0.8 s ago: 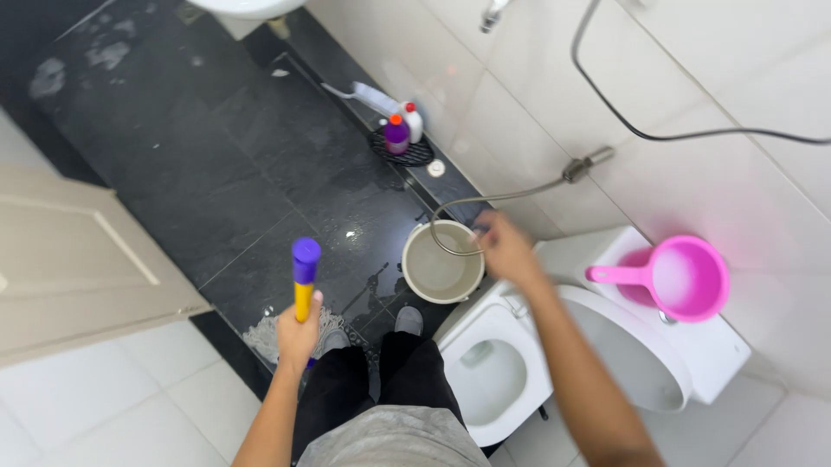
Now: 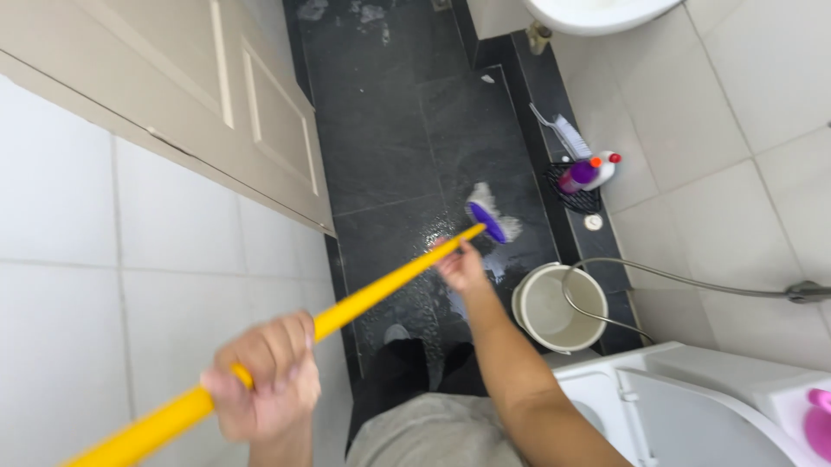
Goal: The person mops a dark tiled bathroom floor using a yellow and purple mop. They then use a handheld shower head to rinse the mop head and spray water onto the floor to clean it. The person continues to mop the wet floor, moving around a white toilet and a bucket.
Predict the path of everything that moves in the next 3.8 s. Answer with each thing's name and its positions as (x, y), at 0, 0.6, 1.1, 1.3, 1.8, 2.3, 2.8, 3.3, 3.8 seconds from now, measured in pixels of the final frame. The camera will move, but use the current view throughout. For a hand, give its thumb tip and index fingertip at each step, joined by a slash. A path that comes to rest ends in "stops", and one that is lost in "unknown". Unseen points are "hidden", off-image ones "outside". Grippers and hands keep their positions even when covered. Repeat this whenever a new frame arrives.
yellow and purple string mop: (383, 288) (467, 282) (509, 228) (513, 190) (538, 130) (522, 101) (568, 68) (586, 37) (583, 23)
left hand: (204, 373)/(267, 390) (318, 410)/(338, 396) (349, 429)/(387, 437) (371, 375)/(387, 383) (487, 251)/(472, 249) (436, 211)/(422, 218) (498, 185)/(489, 185) outside outside
right hand: (462, 237)/(443, 244) (522, 209)/(522, 216) (533, 169)/(538, 170) (517, 165)/(524, 158) (526, 121)/(540, 111) (500, 95)/(510, 96) (557, 35)/(538, 62) (562, 84)/(552, 108) (561, 40)/(556, 60)

